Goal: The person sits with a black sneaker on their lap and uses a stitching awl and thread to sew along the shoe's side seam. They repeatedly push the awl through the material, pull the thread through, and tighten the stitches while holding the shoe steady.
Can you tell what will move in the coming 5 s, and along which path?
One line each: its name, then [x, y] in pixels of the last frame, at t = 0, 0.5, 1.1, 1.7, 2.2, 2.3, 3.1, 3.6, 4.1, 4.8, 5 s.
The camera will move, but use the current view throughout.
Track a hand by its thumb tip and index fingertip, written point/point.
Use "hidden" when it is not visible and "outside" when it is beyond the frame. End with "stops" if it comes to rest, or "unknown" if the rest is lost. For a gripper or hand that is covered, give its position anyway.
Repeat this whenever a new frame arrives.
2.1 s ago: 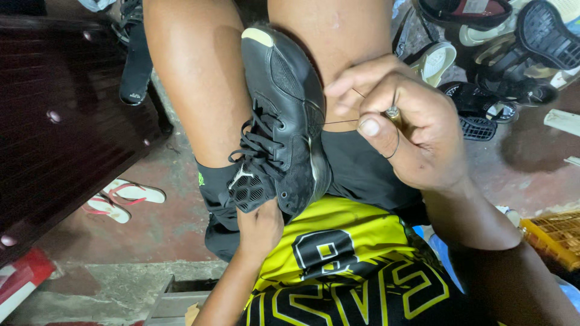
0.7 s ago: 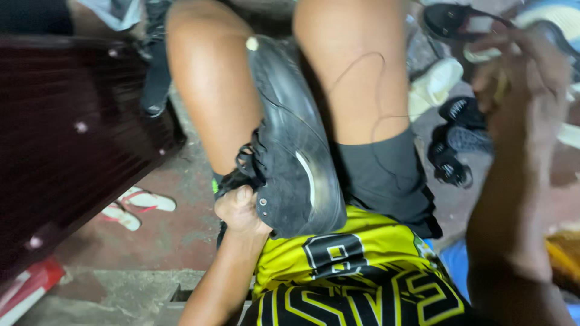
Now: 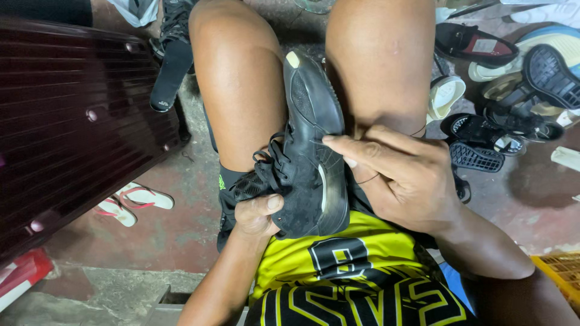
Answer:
black sneaker: [306, 152] [309, 150] [314, 136] [313, 129] [311, 129] [309, 129] [312, 132] stops
wooden-handled stitching awl: [340, 147] [345, 146] [356, 132] [342, 120] [337, 117] [336, 117] [392, 135] [392, 135] [374, 122] [374, 121] [385, 125]
black sewing thread: [367, 179] [374, 180] [344, 118] stops
left hand: [276, 201]/[294, 159] [282, 203]/[298, 155] [329, 205]/[332, 187] [336, 192]/[340, 182] [331, 185]/[336, 175] [328, 185]/[334, 173] [249, 218]/[263, 203] [208, 198]/[200, 187] [253, 202]/[248, 197] [204, 237]/[213, 243] [264, 214]/[275, 216]
right hand: [353, 157]/[333, 135] [365, 157]/[341, 134] [385, 154]/[356, 124] [367, 151]/[357, 130] [356, 134]/[347, 126] [358, 139]/[346, 126] [484, 118]/[476, 130] outside [348, 138]/[353, 108] [355, 129]/[362, 121] [359, 127]/[360, 121]

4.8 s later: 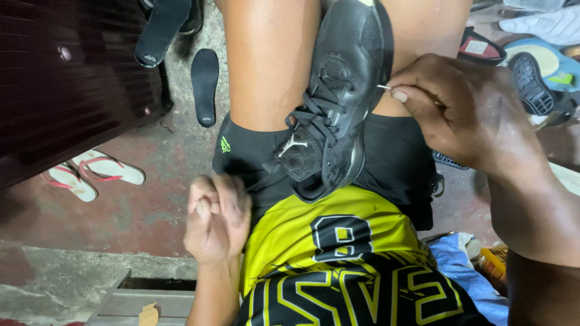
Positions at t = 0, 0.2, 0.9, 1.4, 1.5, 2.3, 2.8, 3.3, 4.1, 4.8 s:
black sneaker: [340, 100] [342, 98] [320, 107] [320, 114] [320, 116] [315, 116] [319, 113] [359, 85] [358, 87] [368, 91]
wooden-handled stitching awl: [403, 92] [415, 97] [379, 91] [376, 96] [375, 100] [381, 97] [385, 95] [395, 100] [398, 104] [462, 125]
black sewing thread: [389, 78] [389, 78] [389, 78] [389, 78] [389, 78] [389, 78] [389, 78] [389, 78] [414, 80] [397, 103]
left hand: [211, 198]/[219, 207] [271, 183]/[282, 186] [324, 123]/[331, 110] [320, 126]/[324, 116] [320, 126]/[325, 117] [316, 151]/[319, 143] [318, 152]/[320, 145] [293, 123]/[292, 108] [395, 91]/[398, 73] [401, 121]/[408, 70]
right hand: [396, 92]/[404, 85] [403, 90]/[403, 85] [414, 85]/[411, 83] [416, 85]/[426, 77] [420, 89]/[425, 81] [405, 94]/[406, 76] [398, 91]/[442, 83] [444, 98]/[437, 82] [441, 91]/[436, 86] [468, 123]/[460, 118]

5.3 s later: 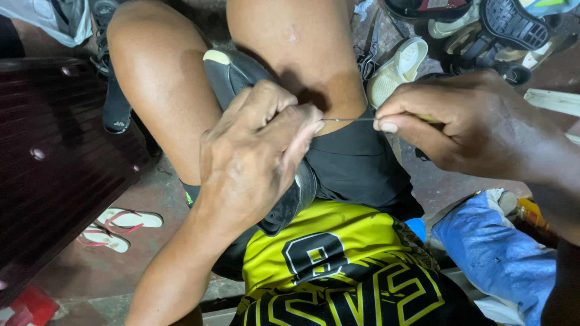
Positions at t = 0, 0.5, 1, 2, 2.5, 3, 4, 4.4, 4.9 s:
black sneaker: [267, 140] [273, 146] [264, 138] [260, 140] [259, 139] [261, 139] [254, 138] stops
wooden-handled stitching awl: [408, 119] [332, 135] [330, 132] [326, 126] hidden hidden [310, 110] [313, 110] [307, 115]
black sewing thread: [333, 120] [314, 138] [336, 129] [286, 148] [312, 100] [298, 160] [297, 95] [309, 91] [286, 95]
left hand: [318, 127]/[316, 109] [291, 121]/[290, 109] [214, 123]/[220, 107] [302, 158]/[273, 61] [304, 164]/[249, 57] [306, 156]/[241, 45] [240, 214]/[227, 223] [210, 239]/[207, 265] [250, 229]/[247, 216]
right hand: [389, 132]/[388, 121] [352, 165]/[342, 147] [466, 97]/[456, 95] [304, 144]/[308, 127] unknown

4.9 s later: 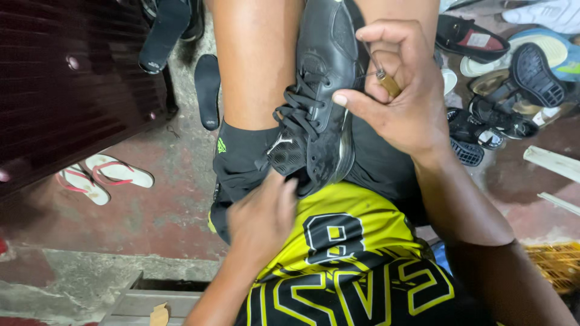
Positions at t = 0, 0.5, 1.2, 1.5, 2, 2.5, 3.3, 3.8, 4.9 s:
black sneaker: [324, 95] [315, 102] [311, 107] [311, 107] [316, 109] [318, 110] [317, 104] [320, 104] [322, 104]
wooden-handled stitching awl: [387, 81] [395, 101] [449, 82] [403, 69] [364, 66] [398, 27] [486, 71] [368, 78] [365, 58]
black sewing thread: [372, 59] [350, 81] [376, 97] [344, 113] [350, 92] [355, 71] [408, 71] [432, 62] [379, 61]
left hand: [280, 189]/[279, 177] [292, 153]/[298, 157] [288, 170]/[292, 161] [296, 163]/[304, 153] [292, 177]/[296, 181] [287, 179]/[287, 187] [303, 157]/[308, 111] [311, 155]/[315, 105] [333, 159]/[338, 139]
right hand: [336, 95]/[365, 44] [360, 130]/[385, 41] [401, 85]/[410, 94] [358, 75]/[373, 87] [333, 43]/[348, 61] [373, 13]/[374, 49] [502, 39]/[474, 42] [382, 92]/[371, 65] [387, 98]/[377, 73]

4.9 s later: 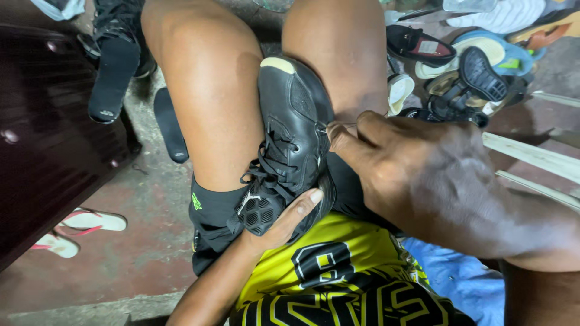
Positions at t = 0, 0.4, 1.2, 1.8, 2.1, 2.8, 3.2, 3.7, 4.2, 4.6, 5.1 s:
black sneaker: [292, 147] [297, 144] [301, 142] [325, 126] [316, 124] [287, 136] [281, 143] [285, 143] [276, 142] [278, 143] [310, 147]
wooden-handled stitching awl: [330, 131] [332, 131] [335, 132] [399, 131] [398, 130] [355, 142] [351, 142] [349, 142] [349, 135] [348, 129] [354, 135]
left hand: [311, 201]/[313, 179] [312, 201]/[320, 187] [264, 240]/[272, 226] [263, 224]/[246, 200] [217, 256]/[217, 257] [290, 196]/[295, 195] [286, 174]/[292, 171] [282, 177]/[289, 170] [278, 190]/[285, 178] [281, 189]/[289, 174] [266, 184]/[260, 175]
right hand: [356, 169]/[344, 147] [359, 149]/[338, 137] [363, 137]/[355, 131] [380, 131]/[376, 122] [377, 129]/[375, 125] [368, 148]/[364, 140] [370, 151]/[377, 143] [370, 147]/[390, 138] [352, 150]/[357, 136] [342, 143]/[381, 130] [372, 147]/[371, 133]

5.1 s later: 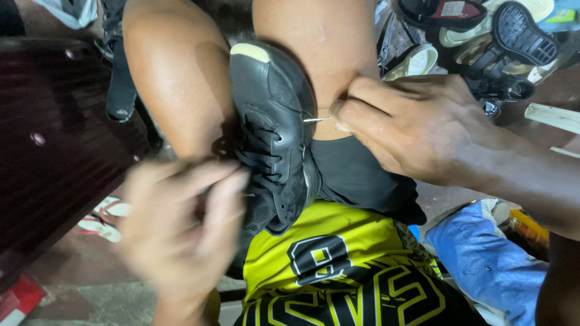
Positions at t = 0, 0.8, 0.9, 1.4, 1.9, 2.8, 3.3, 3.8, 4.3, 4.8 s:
black sneaker: [274, 136] [281, 136] [285, 135] [292, 135] [290, 136] [282, 135] [289, 138] [282, 140] [277, 132] [278, 134]
wooden-handled stitching awl: [328, 119] [375, 104] [397, 99] [386, 116] [350, 133] hidden hidden [395, 101] [344, 136] [347, 125]
black sewing thread: [322, 109] [345, 105] [348, 106] [367, 112] [333, 131] [344, 117] [335, 156] [353, 113] [324, 127] hidden
left hand: [229, 177]/[218, 169] [311, 132]/[303, 106] [316, 141]/[305, 103] [341, 135]/[348, 113] [293, 131]/[299, 86] [340, 162]/[312, 45] [349, 154]/[309, 26] [226, 251]/[234, 253] [266, 209]/[270, 201] [206, 240]/[213, 243]
right hand: [350, 130]/[346, 115] [415, 105]/[391, 94] [422, 100]/[403, 92] [405, 128]/[398, 114] [345, 143]/[350, 130] [554, 27]/[561, 12] [454, 84]/[454, 60] [384, 118]/[366, 84] [294, 161]/[305, 100] [298, 148]/[315, 92]

